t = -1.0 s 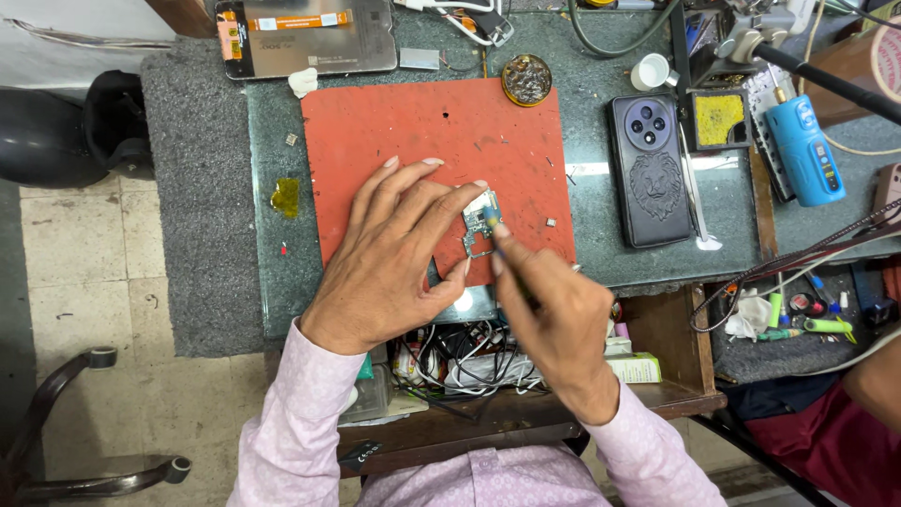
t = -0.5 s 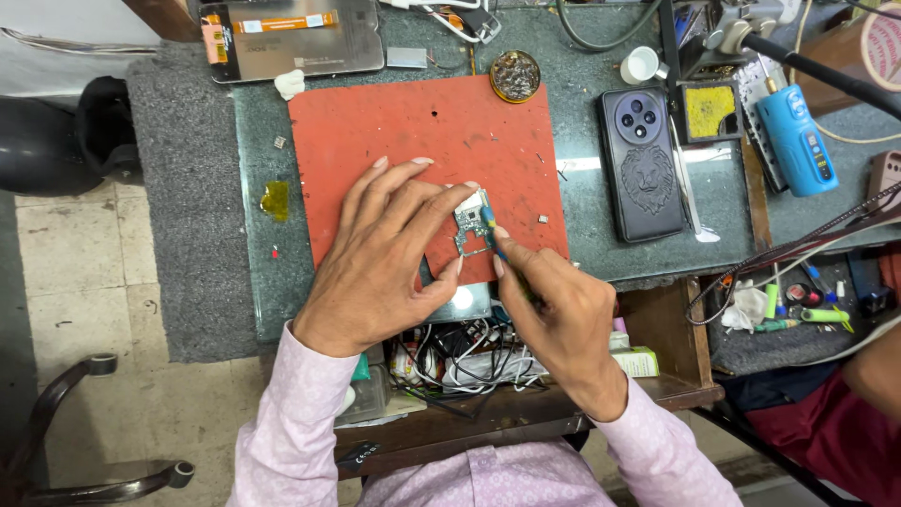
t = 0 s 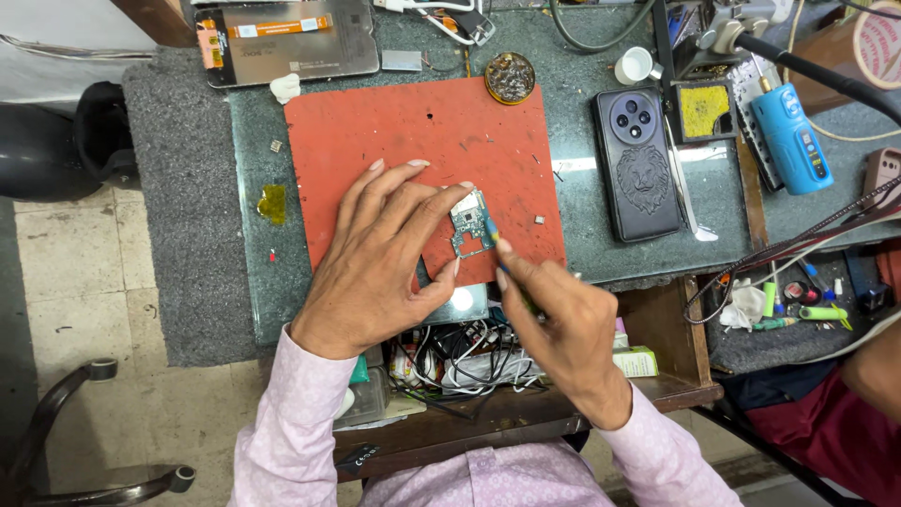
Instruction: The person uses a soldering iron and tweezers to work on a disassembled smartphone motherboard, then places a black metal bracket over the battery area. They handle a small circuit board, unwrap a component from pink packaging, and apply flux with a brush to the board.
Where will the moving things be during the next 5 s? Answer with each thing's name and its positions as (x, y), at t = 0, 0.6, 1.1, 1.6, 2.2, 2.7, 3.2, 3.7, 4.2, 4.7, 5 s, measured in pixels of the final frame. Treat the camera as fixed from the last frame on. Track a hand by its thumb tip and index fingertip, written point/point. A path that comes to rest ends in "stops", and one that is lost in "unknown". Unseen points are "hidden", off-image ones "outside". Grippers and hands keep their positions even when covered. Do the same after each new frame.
small blue-headed brush: (505, 256) (498, 252) (492, 272) (497, 278) (503, 270) (505, 272) (498, 255) (493, 256) (488, 252) (482, 259) (479, 259)
right hand: (505, 277)/(502, 242) (499, 277)/(495, 246) (492, 290)/(486, 252) (502, 301)/(494, 266) (506, 289)/(501, 253) (512, 292)/(504, 254) (505, 276)/(499, 244) (497, 281)/(489, 247) (484, 272)/(482, 239) (483, 273)/(476, 233) (478, 278)/(472, 241)

